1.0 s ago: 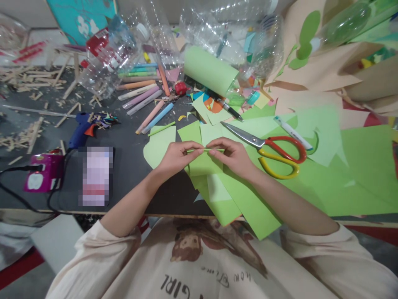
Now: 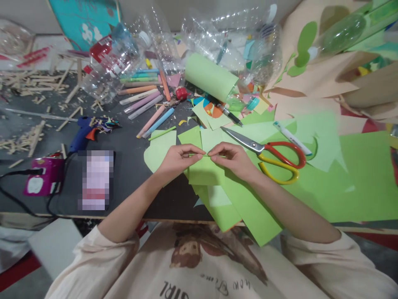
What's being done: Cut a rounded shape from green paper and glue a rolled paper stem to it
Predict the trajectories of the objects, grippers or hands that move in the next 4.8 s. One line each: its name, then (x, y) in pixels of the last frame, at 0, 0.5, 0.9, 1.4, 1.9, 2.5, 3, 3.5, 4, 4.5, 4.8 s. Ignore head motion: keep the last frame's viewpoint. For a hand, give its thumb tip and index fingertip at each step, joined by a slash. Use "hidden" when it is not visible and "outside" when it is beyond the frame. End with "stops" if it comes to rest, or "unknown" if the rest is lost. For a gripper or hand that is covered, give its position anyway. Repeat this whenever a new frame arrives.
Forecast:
right hand: (207, 159)/(209, 158) (204, 157)/(206, 158) (204, 158)/(209, 161) (204, 159)/(209, 161) (206, 157)/(216, 166) stops

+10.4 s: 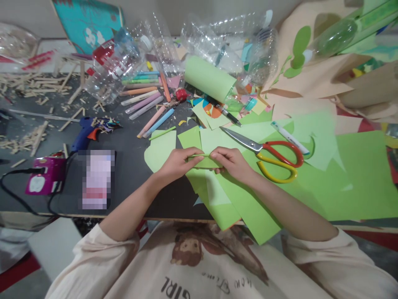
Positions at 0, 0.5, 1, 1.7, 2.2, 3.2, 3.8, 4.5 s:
small green paper sheet / rolled stem: (206, 161) (206, 162) (205, 161) (205, 161) (206, 160) (206, 155) (200, 155) (205, 162)
left hand: (204, 156)/(204, 159) (204, 159)/(207, 155) (205, 156)/(205, 159) (203, 157)/(206, 158) (204, 156)/(206, 160) (208, 153)/(206, 151) (209, 156)/(196, 150) (213, 165)/(207, 146)
right hand: (207, 155)/(210, 164) (205, 156)/(209, 165) (205, 156)/(207, 163) (205, 157)/(209, 166) (205, 158)/(210, 163) (211, 151)/(211, 157) (204, 165)/(213, 168) (198, 169)/(211, 173)

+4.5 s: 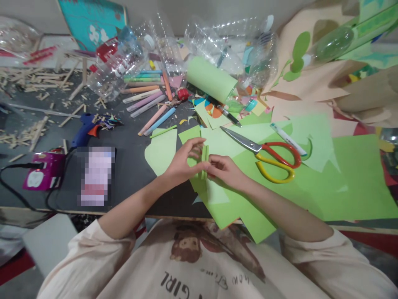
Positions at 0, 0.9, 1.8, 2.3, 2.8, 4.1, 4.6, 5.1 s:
small green paper sheet / rolled stem: (205, 161) (204, 165) (206, 164) (208, 155) (212, 150) (222, 140) (220, 141) (216, 144)
blue hot glue gun: (88, 127) (88, 127) (88, 127) (89, 123) (71, 115) (181, 134) (181, 134) (179, 132)
left hand: (213, 164)/(207, 145) (207, 175)/(215, 143) (208, 176)/(221, 147) (103, 127)/(84, 133) (88, 116)/(79, 117) (175, 149)/(171, 140) (174, 148)/(171, 140) (174, 146)/(170, 136)
right hand: (198, 167)/(210, 172) (202, 163)/(208, 166) (204, 163)/(206, 163) (207, 157)/(211, 157) (212, 150)/(211, 141) (222, 136)/(221, 132) (220, 139)/(219, 133) (216, 143)/(215, 137)

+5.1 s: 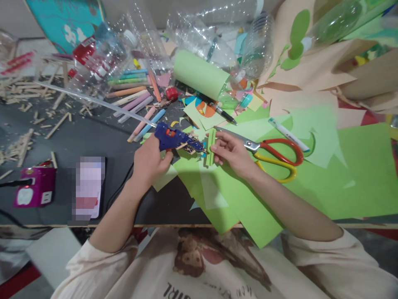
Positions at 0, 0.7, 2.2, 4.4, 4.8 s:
small green paper sheet / rolled stem: (211, 147) (208, 152) (210, 150) (208, 155) (210, 149)
blue hot glue gun: (170, 137) (166, 135) (164, 135) hidden (77, 139)
right hand: (210, 147)/(209, 138) (207, 153)/(206, 143) (209, 151)/(207, 140) (206, 157)/(205, 146) (207, 151)/(212, 147)

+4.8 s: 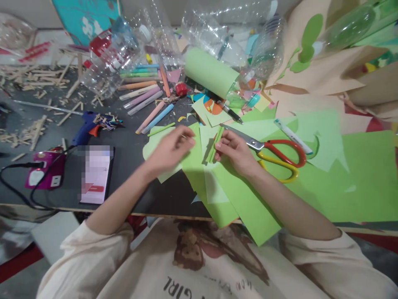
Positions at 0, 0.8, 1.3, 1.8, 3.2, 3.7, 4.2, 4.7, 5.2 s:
small green paper sheet / rolled stem: (215, 145) (213, 144) (215, 145) (217, 144) (210, 146) (206, 150) (209, 143) (208, 139) (207, 144)
left hand: (194, 140)/(191, 140) (209, 154)/(202, 158) (207, 154)/(204, 158) (207, 152)/(206, 157) (201, 147)/(202, 152) (204, 149)/(205, 150) (200, 144)/(201, 146) (199, 141)/(194, 144) (202, 145)/(202, 147)
right hand: (213, 145)/(217, 143) (212, 140)/(222, 143) (211, 142)/(221, 143) (213, 142)/(220, 142) (213, 147)/(213, 143) (210, 151)/(211, 148) (217, 142)/(219, 141) (220, 140)/(222, 138) (212, 147)/(214, 146)

